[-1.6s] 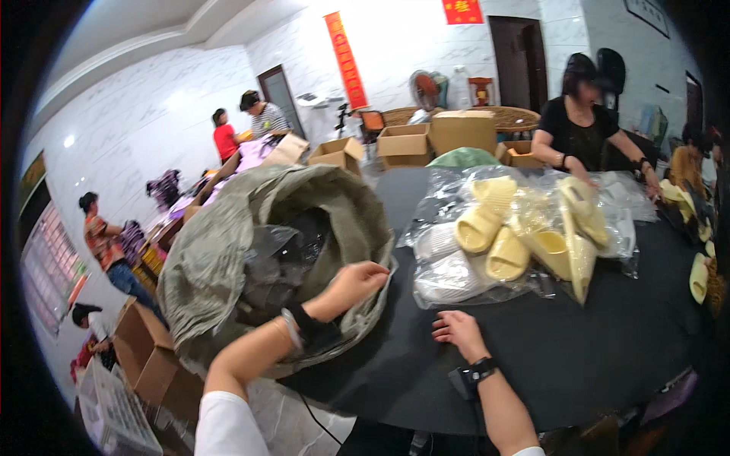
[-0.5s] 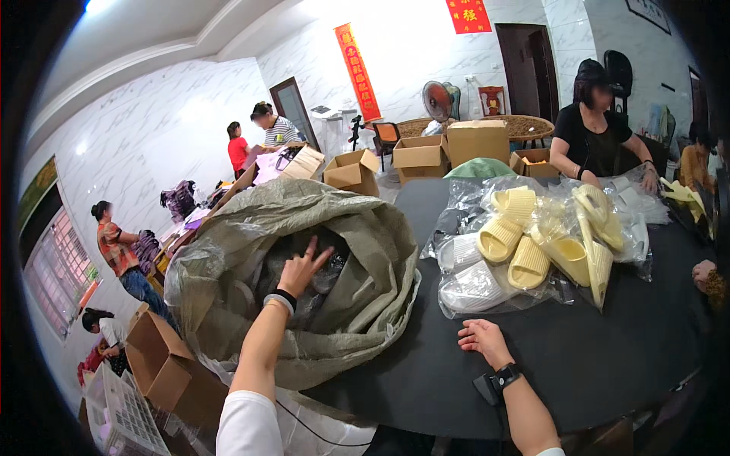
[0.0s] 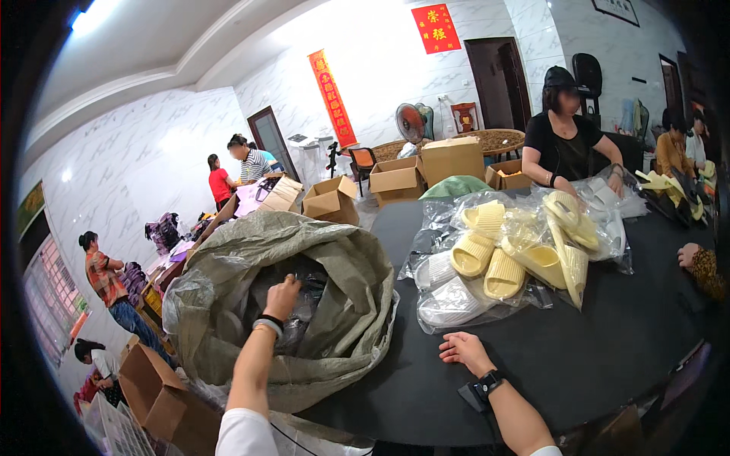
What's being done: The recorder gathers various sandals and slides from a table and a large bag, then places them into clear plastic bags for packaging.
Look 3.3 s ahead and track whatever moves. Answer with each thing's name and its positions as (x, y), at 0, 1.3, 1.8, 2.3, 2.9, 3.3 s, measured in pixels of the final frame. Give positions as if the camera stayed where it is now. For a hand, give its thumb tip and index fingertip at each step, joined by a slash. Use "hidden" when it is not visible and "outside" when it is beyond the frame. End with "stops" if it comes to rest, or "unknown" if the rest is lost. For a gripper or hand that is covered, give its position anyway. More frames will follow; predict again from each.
bagged pair of white slides: hidden (451, 227) (421, 254) stops
left hand: (293, 289)/(297, 285) (416, 236)/(417, 233) (369, 295)/(369, 270) (310, 282)/(317, 285) (298, 274)/(300, 275) (258, 277)/(263, 280)

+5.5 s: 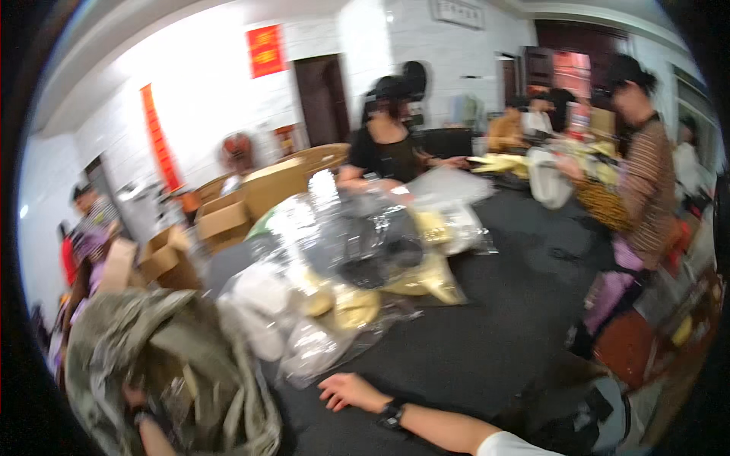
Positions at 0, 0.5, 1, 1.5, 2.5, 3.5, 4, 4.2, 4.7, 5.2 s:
pair of white ribbed slides: hidden hidden (277, 409) (392, 412) (345, 437) outside (341, 445) (351, 444) (368, 435) (376, 434)
clear plastic zip bag: hidden hidden (288, 413) (385, 413) (378, 432) (371, 442) (382, 432) (390, 434) (402, 425) (403, 427)
pair of black ribbed slides: (379, 249) (379, 249) (379, 249) (379, 249) (379, 249) (379, 249) (379, 249) (379, 249) (379, 249) (435, 287)
clear plastic zip bag: (365, 234) (365, 234) (365, 234) (365, 234) (365, 234) (365, 234) (365, 234) (365, 234) (365, 234) (430, 274)
left hand: (153, 371)/(142, 362) (148, 347)/(156, 342) (247, 449)/(260, 439) (281, 391)/(276, 380) outside outside outside/(321, 450) outside/(326, 452) outside/(340, 446) outside/(341, 446)
right hand: (337, 380)/(331, 383) (337, 379)/(331, 383) (341, 362)/(322, 378) (467, 405)/(466, 389) (444, 422)/(430, 427) (466, 407)/(455, 405) (482, 384)/(489, 407) (456, 406)/(456, 422) (474, 416)/(465, 418) (481, 334)/(455, 315)

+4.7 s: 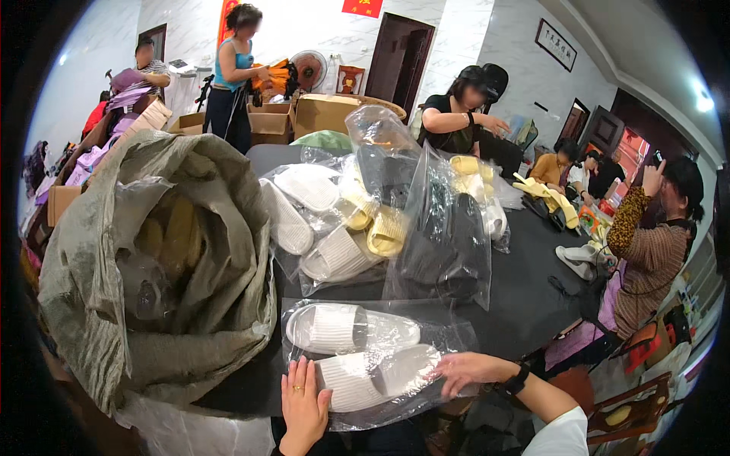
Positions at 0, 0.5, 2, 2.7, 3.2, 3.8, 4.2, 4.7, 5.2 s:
pair of white ribbed slides: (363, 353) (364, 356) (456, 337) (365, 387) (525, 319) (568, 261) stops
clear plastic zip bag: (379, 359) (378, 362) (380, 362) (373, 339) (375, 356) (369, 361) (366, 363) (373, 382) (373, 382)
pair of black ribbed slides: (445, 245) (447, 244) (450, 250) (450, 250) (450, 250) (448, 245) (449, 254) (361, 355) (368, 356)
clear plastic zip bag: (443, 231) (445, 232) (450, 232) (450, 232) (450, 232) (446, 231) (447, 263) (366, 351) (371, 353)
right hand: (445, 370)/(431, 372) (461, 304)/(449, 277) (457, 346)/(456, 341) (365, 388)/(363, 384) (529, 311)/(529, 309) (437, 262)/(446, 239) (474, 235)/(488, 242) (424, 316)/(421, 300) (458, 355)/(457, 362)

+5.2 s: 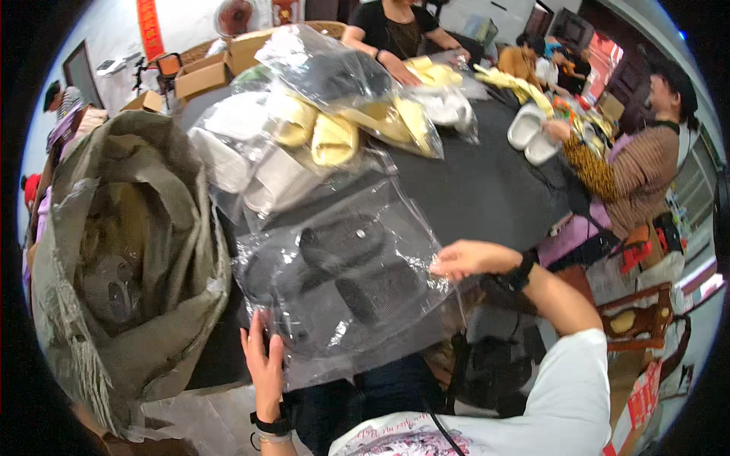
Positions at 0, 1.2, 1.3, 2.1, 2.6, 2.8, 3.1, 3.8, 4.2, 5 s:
left hand: (272, 337)/(257, 314) (241, 326)/(237, 308) (248, 325)/(243, 306) (476, 359)/(476, 328) (448, 337)/(447, 335) (459, 331)/(459, 328) (506, 347)/(504, 355) (353, 403)/(364, 372) (304, 427)/(297, 407) (345, 401)/(341, 381)

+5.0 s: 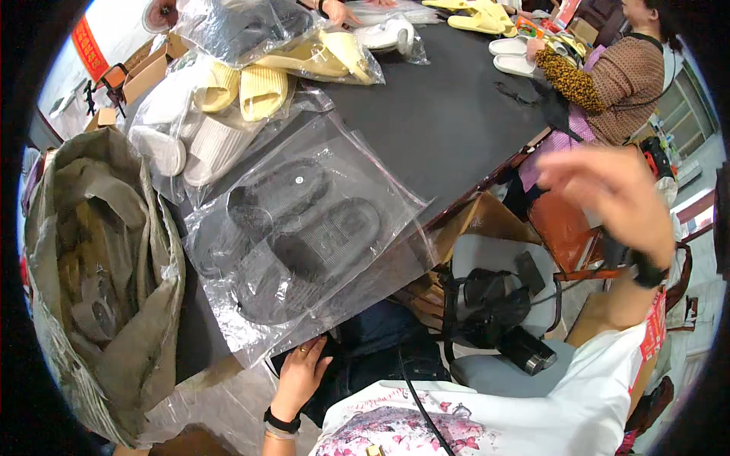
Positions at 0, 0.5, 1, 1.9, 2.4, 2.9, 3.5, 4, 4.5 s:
pair of black ribbed slides: (285, 239) (285, 239) (288, 222) (286, 225) (485, 131) (248, 193) (305, 221) (299, 224) (287, 222)
clear plastic zip bag: (299, 234) (299, 234) (296, 223) (311, 217) (310, 229) (314, 276) (307, 240) (307, 242) (319, 233)
left hand: (330, 361)/(323, 340) (272, 386)/(264, 355) (267, 302)/(231, 282) (248, 295)/(223, 271) (272, 299)/(239, 272) (298, 334)/(275, 302) (255, 352)/(254, 357) (247, 358)/(261, 364) (270, 355)/(266, 359)
right hand: (569, 187)/(547, 164) (395, 184)/(380, 171) (371, 180)/(367, 179) (295, 237)/(275, 224) (497, 118)/(490, 106) (244, 168)/(221, 154) (298, 216)/(287, 208) (293, 221)/(283, 212) (286, 211)/(273, 204)

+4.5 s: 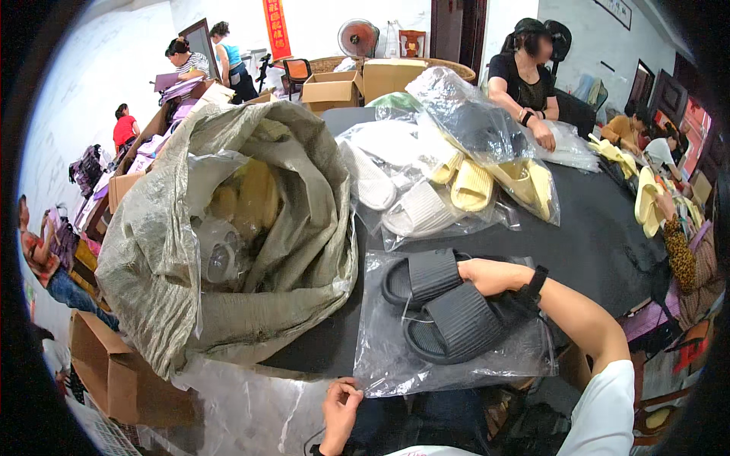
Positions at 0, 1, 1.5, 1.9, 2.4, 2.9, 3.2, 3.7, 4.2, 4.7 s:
pair of black ribbed slides: (447, 303) (417, 310) (424, 379) (503, 348) (474, 310) (500, 330) (584, 274) (587, 266) stops
clear plastic zip bag: (454, 321) (463, 327) (459, 306) (435, 318) (426, 333) (439, 318) (458, 324) (459, 324) (458, 319) (464, 312)
left hand: (359, 393)/(352, 394) (380, 384)/(382, 396) (368, 379)/(370, 383) (366, 380)/(373, 391) (374, 381)/(374, 392) (380, 383)/(386, 393) (381, 384)/(385, 394) (378, 384)/(379, 388) (377, 384)/(373, 396) (380, 372)/(378, 374)
right hand: (456, 296)/(445, 284) (430, 298)/(424, 293) (447, 404)/(440, 396) (518, 353)/(514, 347) (485, 297)/(480, 269) (509, 341)/(509, 333) (596, 270)/(597, 261) (562, 353)/(560, 372) (552, 368)/(546, 377) (552, 348)/(545, 354)

